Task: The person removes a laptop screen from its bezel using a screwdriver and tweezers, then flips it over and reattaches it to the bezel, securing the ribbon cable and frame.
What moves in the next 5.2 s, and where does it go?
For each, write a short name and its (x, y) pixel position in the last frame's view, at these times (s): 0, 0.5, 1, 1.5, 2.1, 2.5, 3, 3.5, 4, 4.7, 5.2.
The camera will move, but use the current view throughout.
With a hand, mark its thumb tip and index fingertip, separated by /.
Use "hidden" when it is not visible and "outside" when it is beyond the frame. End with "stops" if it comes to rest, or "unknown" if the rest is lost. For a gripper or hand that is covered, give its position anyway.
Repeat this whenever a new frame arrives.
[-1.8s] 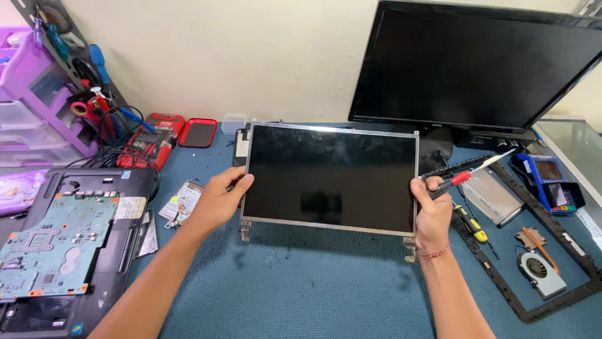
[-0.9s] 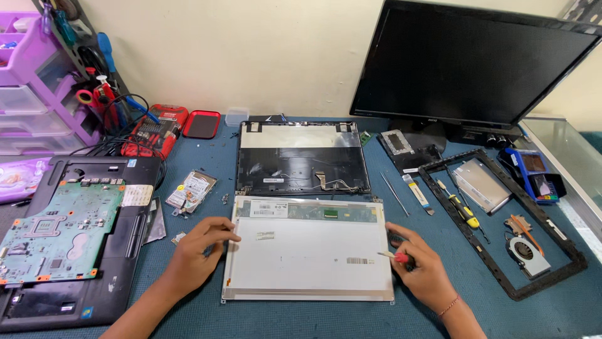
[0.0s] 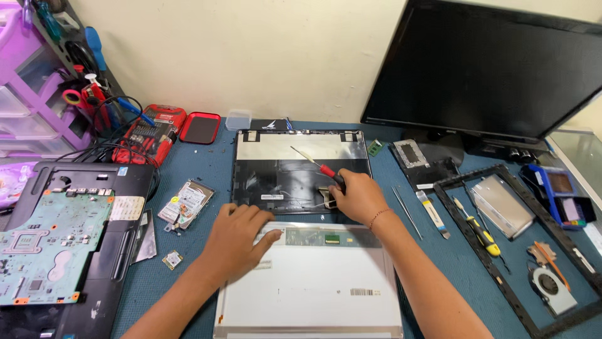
red and black screwdriver: (326, 170) (337, 159) (345, 153) (349, 151) (406, 155) (412, 159) (403, 162) (408, 165) (396, 164) (395, 169) (384, 178)
display ribbon cable: (326, 198) (332, 186) (340, 181) (346, 186) (367, 176) (369, 180) (361, 181) (362, 180) (328, 189) stops
thin black and white antenna wires: (347, 207) (347, 207) (347, 207) (347, 207) (348, 200) (352, 196) (346, 193) (343, 191) (360, 214) (356, 213) (364, 230)
left hand: (279, 232)/(273, 222) (280, 228)/(272, 226) (283, 234)/(267, 230) (321, 247)/(309, 227) (346, 223)/(336, 212) (342, 204)/(342, 199) (338, 198)/(341, 188) (341, 199)/(339, 189) (355, 221)/(350, 226) (346, 228)/(339, 227) (353, 254)/(344, 249)
right hand: (332, 188)/(343, 192) (325, 199)/(339, 186) (333, 190)/(350, 181) (343, 179)/(352, 176) (368, 180)/(385, 173) (372, 177)/(388, 173) (364, 179)/(381, 176) (367, 178)/(384, 177) (369, 183)/(382, 187) (377, 198)/(387, 191) (376, 219)/(382, 201)

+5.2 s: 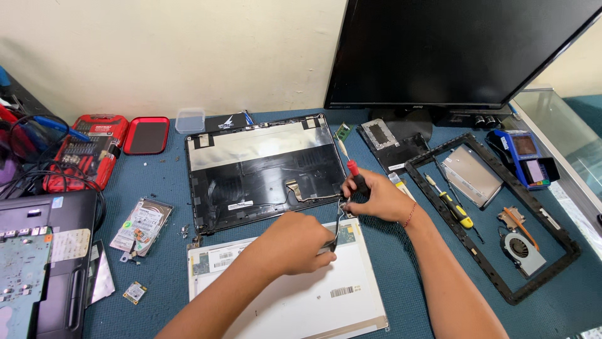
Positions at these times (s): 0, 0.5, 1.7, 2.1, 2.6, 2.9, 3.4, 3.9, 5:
red and black screwdriver: (353, 167) (345, 181) (324, 184) (319, 197) (312, 210) (313, 211) (315, 205) (310, 202) (316, 185)
display ribbon cable: (296, 191) (296, 191) (305, 202) (305, 202) (307, 202) (305, 201) (298, 190) hidden (308, 199)
thin black and white antenna wires: (337, 229) (330, 214) (309, 218) stops
left hand: (329, 254)/(320, 250) (324, 238)/(317, 240) (302, 206)/(299, 202) (299, 208)/(299, 201) (297, 202)/(299, 205) (299, 205)/(296, 208) (300, 209)/(296, 209) (298, 212)/(291, 210) (303, 203)/(297, 197)
right hand: (349, 210)/(353, 191) (344, 208)/(347, 197) (320, 208)/(329, 202) (323, 205)/(326, 204) (331, 211)/(327, 208) (335, 217)/(329, 215) (330, 210)/(328, 209) (334, 211)/(320, 200) (323, 202)/(331, 199)

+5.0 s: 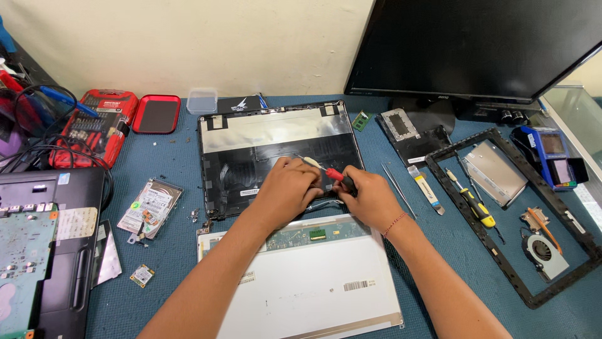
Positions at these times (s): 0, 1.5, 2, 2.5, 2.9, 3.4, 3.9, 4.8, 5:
red and black screwdriver: (334, 174) (330, 185) (337, 172) (337, 172) (334, 173) (331, 179) (326, 188) (337, 157) (340, 155)
left hand: (320, 192)/(314, 186) (317, 190)/(318, 193) (317, 186)/(320, 193) (321, 188)/(321, 189) (320, 183)/(322, 189) (328, 188)/(320, 190) (324, 191)/(323, 193) stops
right hand: (340, 192)/(349, 190) (342, 203)/(342, 190) (339, 199)/(343, 186) (343, 198)/(343, 184) (344, 200)/(345, 184) (347, 200)/(338, 183) (346, 198)/(340, 187) (337, 192)/(344, 180) (340, 191)/(346, 179)

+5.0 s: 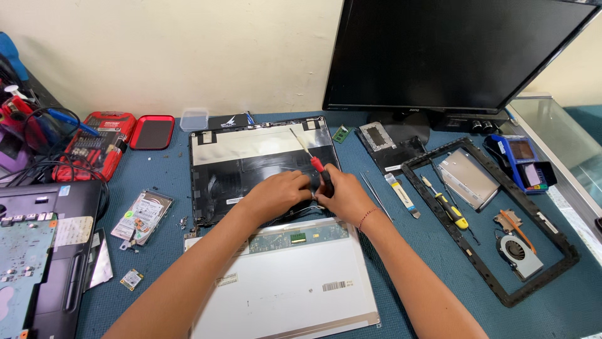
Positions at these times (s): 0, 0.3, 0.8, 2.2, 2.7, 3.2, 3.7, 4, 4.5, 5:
laptop LCD panel: (278, 276) (278, 276) (278, 276) (278, 276) (278, 276) (278, 276) (278, 276) (278, 272) (279, 260) (283, 256)
red and black screwdriver: (317, 164) (316, 165) (316, 166) (315, 168) (317, 171) (315, 192) (320, 202) (324, 194) (320, 181) (327, 178)
display ribbon cable: (313, 193) (312, 196) (312, 197) (307, 197) (299, 199) (293, 203) (292, 204) (295, 201) (298, 196) (285, 180)
left hand: (302, 191)/(305, 196) (300, 191)/(305, 196) (300, 192)/(302, 193) (298, 204)/(306, 195) (287, 210)/(303, 188) (289, 215)/(299, 199) (293, 212)/(298, 198) (296, 209)/(302, 197) (294, 205)/(300, 194) (195, 193)/(202, 196)
right hand: (318, 197)/(323, 185) (318, 197)/(324, 187) (318, 197)/(324, 186) (318, 198)/(323, 189) (319, 198)/(323, 190) (314, 230)/(325, 215) (311, 230)/(325, 218) (312, 220)/(326, 213) (309, 201)/(321, 197) (312, 195)/(325, 197)

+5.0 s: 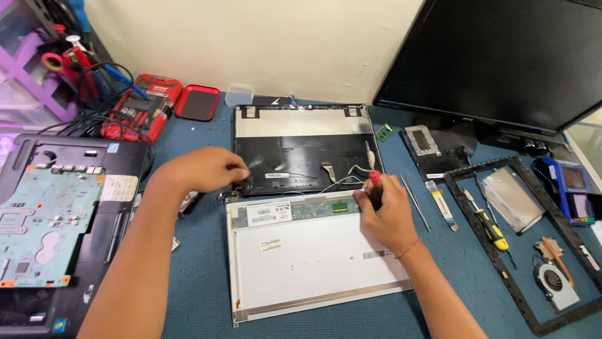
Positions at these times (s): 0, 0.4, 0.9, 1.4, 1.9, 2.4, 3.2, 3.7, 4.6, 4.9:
laptop LCD panel: (318, 247) (315, 233) stops
red and black screwdriver: (374, 177) (375, 165) (372, 172) (369, 176) (407, 172) (417, 168) (411, 167) stops
display ribbon cable: (329, 171) (329, 171) (329, 174) (330, 170) (343, 180) (344, 187) (344, 180) (347, 190) (345, 195) (344, 196)
left hand: (243, 171)/(246, 174) (252, 156)/(253, 162) (319, 183)/(319, 180) (333, 174)/(330, 166) (339, 185)/(347, 176) (340, 192)/(345, 181) (344, 173)/(347, 173) (345, 196)/(349, 192) (344, 197)/(348, 190) (344, 198)/(346, 196)
right hand: (356, 192)/(369, 196) (355, 181)/(368, 184) (360, 191)/(373, 190) (359, 189)/(371, 194) (383, 188)/(395, 192) (387, 187)/(397, 187) (383, 188)/(395, 188) stops

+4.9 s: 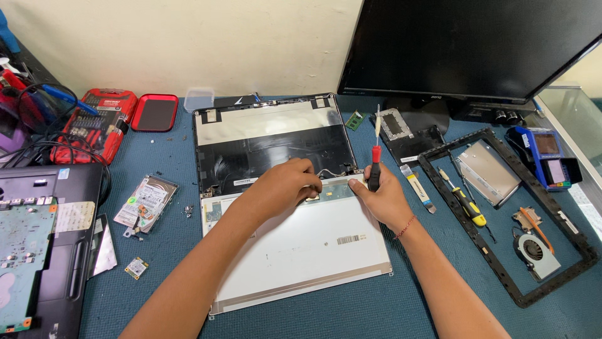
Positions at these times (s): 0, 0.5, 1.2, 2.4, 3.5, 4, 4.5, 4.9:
red and black screwdriver: (376, 153) (385, 155) (391, 154) stops
left hand: (314, 195)/(316, 193) (316, 194)/(313, 193) (316, 191)/(315, 178) (314, 189)/(319, 176) (317, 190)/(321, 176) (316, 189)/(321, 176) (315, 188)/(323, 177) (313, 189)/(316, 182)

